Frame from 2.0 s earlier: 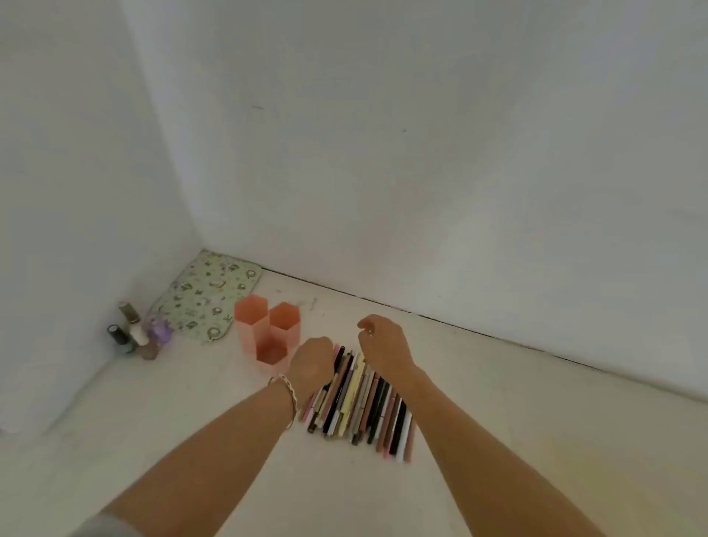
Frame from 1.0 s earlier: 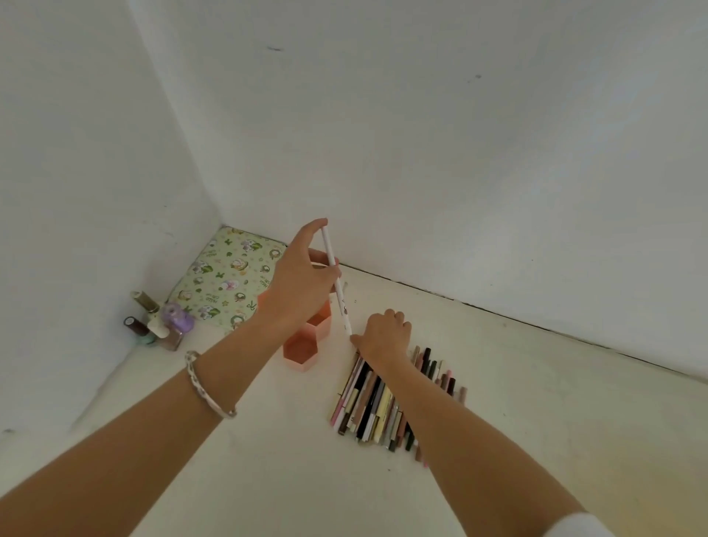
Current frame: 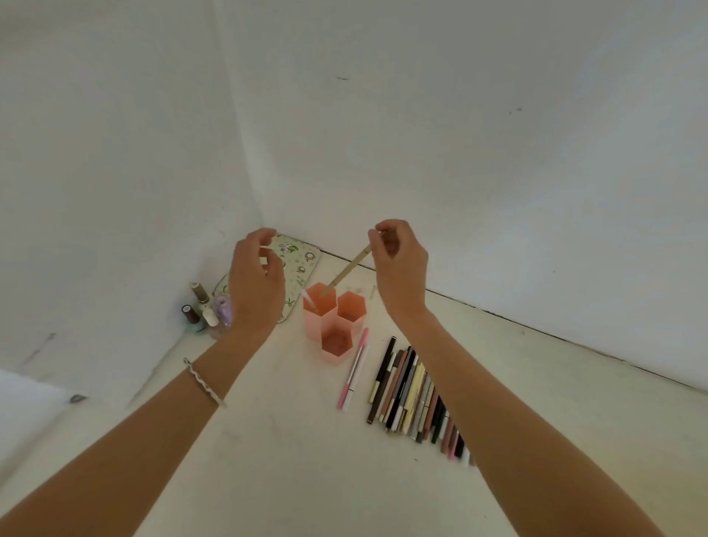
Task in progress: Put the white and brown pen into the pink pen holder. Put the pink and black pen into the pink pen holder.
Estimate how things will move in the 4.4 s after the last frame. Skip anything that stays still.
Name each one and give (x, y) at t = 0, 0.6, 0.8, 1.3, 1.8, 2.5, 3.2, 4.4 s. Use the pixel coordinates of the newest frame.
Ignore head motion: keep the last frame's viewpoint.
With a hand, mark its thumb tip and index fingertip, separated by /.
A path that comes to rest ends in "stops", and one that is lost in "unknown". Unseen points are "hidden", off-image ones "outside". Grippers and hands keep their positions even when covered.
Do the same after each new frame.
white pen: (294, 282) (310, 299) (310, 299) (310, 299) hidden hidden hidden hidden
light brown pen: (355, 262) (336, 301) (336, 301) (336, 301) (336, 301) (336, 301) (336, 301) hidden
pink and silver pen: (353, 369) (365, 357) (369, 352) (381, 340) (357, 262) (302, 283) (307, 293) (307, 293)
black pen with gold end: (383, 370) (383, 370) (383, 370) (383, 370) (395, 346) (374, 255) (329, 294) (329, 294)
white pen with thin band: (356, 376) (356, 376) (356, 376) (356, 376) (356, 376) (356, 376) (356, 376) (375, 290)
left hand: (268, 254)/(274, 233) (364, 347)/(369, 339) (371, 343)/(375, 338) (398, 305)/(404, 284) (356, 242)/(354, 203) (287, 258)/(289, 242) (387, 336)/(389, 329) (385, 265)/(377, 242)
right hand: (375, 232)/(375, 231) (423, 278)/(414, 270) (431, 295)/(422, 286) (421, 323)/(416, 331) (393, 317)/(399, 330) (396, 236)/(403, 229) (428, 271)/(422, 263) (391, 353)/(390, 354)

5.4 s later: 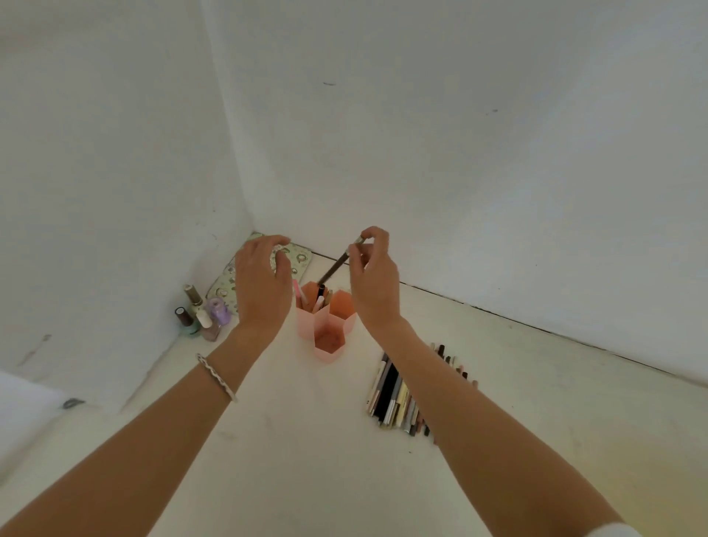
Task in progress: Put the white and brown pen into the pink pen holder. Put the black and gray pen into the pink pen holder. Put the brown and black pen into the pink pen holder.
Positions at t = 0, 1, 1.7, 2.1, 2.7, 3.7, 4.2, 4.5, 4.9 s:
dark brown pen: (340, 262) (302, 297) (302, 297) (302, 297) hidden hidden hidden hidden hidden
white pen with dark gray cap: hidden hidden (376, 372) (383, 285) (302, 239) hidden hidden hidden hidden
slim gray pen: hidden (410, 363) (410, 363) (410, 363) (407, 314) hidden hidden hidden hidden
tan brown pen: hidden hidden hidden (379, 381) (379, 381) (379, 381) (382, 368) (384, 360) (390, 290)
left hand: (276, 254)/(287, 242) (385, 365)/(384, 347) (373, 366)/(373, 358) (384, 274)/(377, 237) (297, 224)/(285, 199) (338, 276)/(346, 263) (383, 363)/(380, 353) (385, 347)/(383, 343) (385, 278)/(385, 246)
right hand: (355, 246)/(360, 240) (455, 296)/(447, 285) (440, 308)/(432, 297) (400, 326)/(404, 337) (411, 282)/(413, 286) (374, 263)/(367, 252) (463, 299)/(452, 289) (437, 305)/(427, 298) (394, 334)/(401, 342)

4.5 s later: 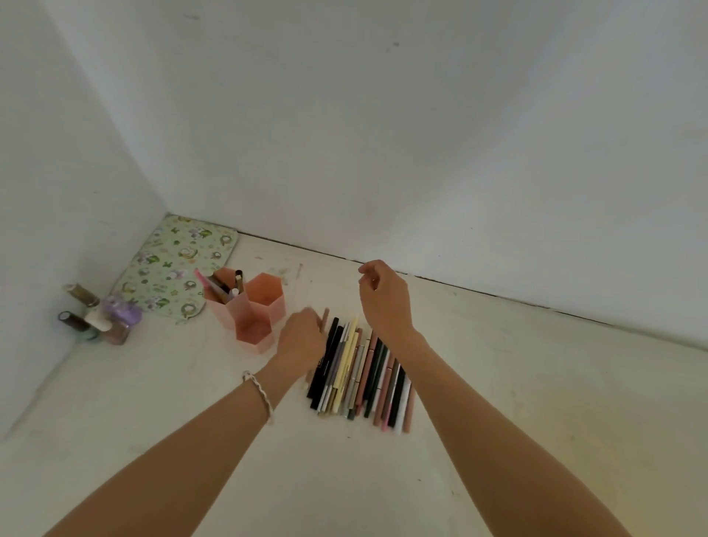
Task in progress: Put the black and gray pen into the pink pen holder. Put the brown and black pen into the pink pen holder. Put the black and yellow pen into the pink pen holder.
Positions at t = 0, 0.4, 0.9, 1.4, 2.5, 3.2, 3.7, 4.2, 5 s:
tan brown pen: (317, 344) (300, 270) (188, 252) hidden hidden hidden hidden hidden hidden
black pen: (323, 359) (323, 359) (312, 249) (246, 242) (237, 281) (237, 281) hidden hidden hidden
black pen: (327, 368) (327, 368) (327, 368) (327, 368) (327, 368) (318, 313) (291, 269) (183, 244) hidden
pale yellow pen: (345, 357) (345, 357) (345, 357) (345, 357) (345, 357) (345, 357) (345, 357) (323, 256) hidden
left hand: (321, 329)/(319, 325) (302, 255)/(298, 219) (188, 231)/(172, 199) (143, 253)/(151, 228) (329, 350)/(324, 346) (323, 308)/(315, 292) (292, 261)/(271, 212) (185, 232)/(159, 195) (175, 240)/(181, 213)
right hand: (370, 280)/(359, 272) (332, 314)/(340, 321) (336, 212)/(341, 207) (267, 208)/(267, 202) (385, 285)/(372, 280) (374, 287)/(364, 281) (334, 316)/(347, 311) (347, 235)/(356, 218) (254, 267)/(244, 254)

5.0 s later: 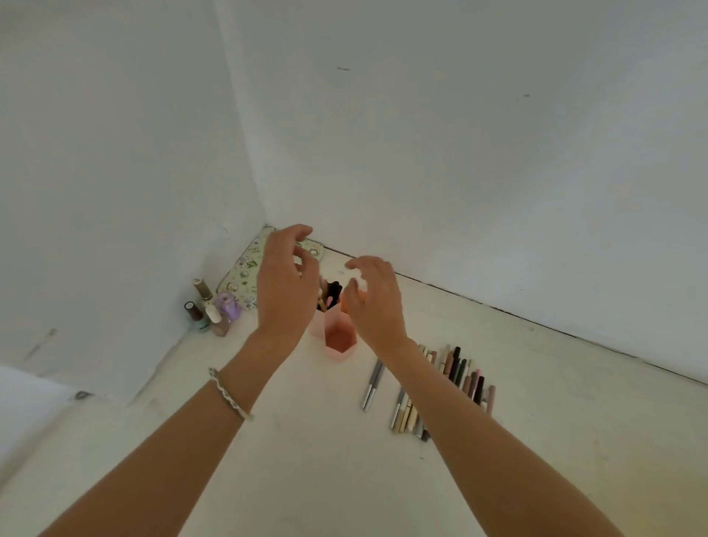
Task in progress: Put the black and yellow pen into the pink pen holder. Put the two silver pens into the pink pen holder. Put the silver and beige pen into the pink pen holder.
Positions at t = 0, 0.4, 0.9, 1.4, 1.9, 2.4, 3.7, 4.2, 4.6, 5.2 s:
silver pen with gray grip: (371, 382) (380, 368) (390, 351) (395, 293) (332, 232) hidden hidden hidden hidden hidden
silver pen with gray grip: (375, 382) (375, 382) (375, 382) (375, 382) (408, 300) (365, 251) hidden hidden hidden hidden
silver pen with gray grip: (400, 396) (400, 396) (400, 396) (400, 396) (400, 396) (400, 396) (401, 361) (413, 310) (327, 240) hidden
beige pen with tan cap: (409, 391) (409, 391) (409, 391) (409, 391) (409, 391) (409, 391) (409, 391) (409, 391) (431, 304) (394, 244)
left hand: (301, 252)/(310, 229) (394, 345)/(397, 326) (388, 359)/(380, 347) (389, 277)/(377, 221) (320, 211)/(300, 172) (291, 268)/(296, 253) (407, 355)/(396, 342) (409, 305)/(406, 254) (318, 222)/(300, 191) (279, 253)/(279, 237)
right hand: (356, 282)/(347, 269) (464, 293)/(454, 279) (459, 309)/(448, 300) (407, 325)/(407, 314) (422, 274)/(430, 257) (384, 237)/(393, 215) (463, 317)/(452, 310) (417, 341)/(425, 345) (446, 260)/(448, 254) (431, 213)/(433, 202)

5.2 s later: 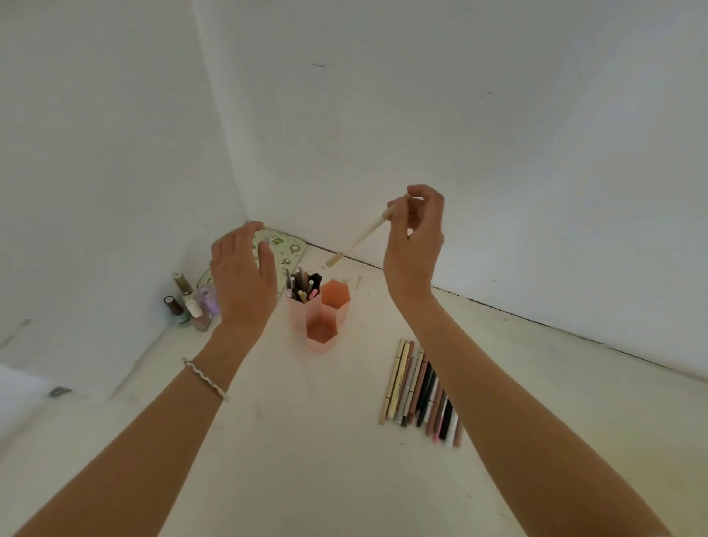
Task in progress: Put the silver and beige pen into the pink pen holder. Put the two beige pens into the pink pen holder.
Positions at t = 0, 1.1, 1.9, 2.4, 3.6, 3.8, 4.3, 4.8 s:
slim golden beige pen: (392, 382) (392, 382) (392, 300) (361, 279) (286, 266) stops
yellowish beige pen: (398, 381) (398, 381) (398, 381) (398, 381) (309, 232) (329, 230) hidden hidden
left hand: (260, 245)/(259, 230) (387, 345)/(391, 335) (391, 297)/(381, 244) (363, 266)/(352, 224) (246, 245)/(253, 228) (246, 250)/(255, 235) (267, 258)/(275, 242) (407, 364)/(402, 359)
right hand: (405, 205)/(407, 195) (418, 265)/(408, 250) (409, 336)/(412, 344) (374, 340)/(375, 319) (331, 231)/(333, 207) (354, 229)/(357, 204) (319, 273)/(313, 270) (447, 281)/(439, 265)

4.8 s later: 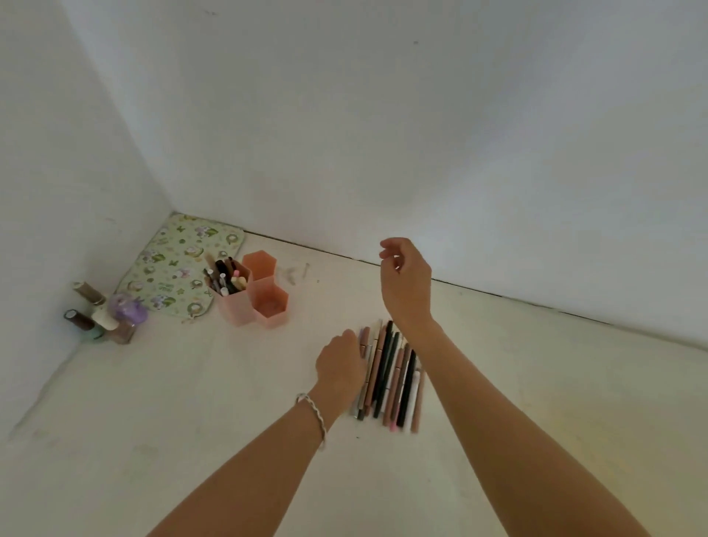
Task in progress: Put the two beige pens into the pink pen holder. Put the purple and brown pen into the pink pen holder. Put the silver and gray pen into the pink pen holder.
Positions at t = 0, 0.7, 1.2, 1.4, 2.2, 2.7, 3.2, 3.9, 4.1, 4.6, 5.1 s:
purple pen: hidden (324, 277) (246, 227) (249, 230) (258, 239) stops
rosy brown pen: (363, 347) (363, 347) (331, 243) (304, 237) (266, 256) stops
pale silver pen: hidden (358, 381) (358, 381) (358, 381) (358, 381) (360, 341) (331, 249) (337, 262) (336, 263) (245, 209) (253, 257)
warm gray pen: hidden hidden (369, 365) (369, 365) (369, 365) (369, 365) (369, 365) (335, 342) (333, 344) (351, 256) (296, 232)
left hand: (359, 352)/(354, 347) (324, 267)/(316, 220) (239, 208)/(237, 191) (243, 217)/(238, 212) (360, 338)/(354, 331) (362, 324)/(355, 312) (323, 234)/(322, 218) (333, 246)/(334, 230) (331, 248)/(331, 232) (235, 185)/(234, 169) (229, 230)/(229, 206)
right hand: (392, 262)/(381, 246) (353, 324)/(350, 320) (348, 219)/(348, 205) (324, 221)/(328, 209) (385, 256)/(375, 237) (400, 290)/(395, 290) (370, 316)/(372, 310) (370, 321)/(364, 316) (366, 326)/(354, 324) (365, 258)/(357, 257) (316, 237)/(310, 234)

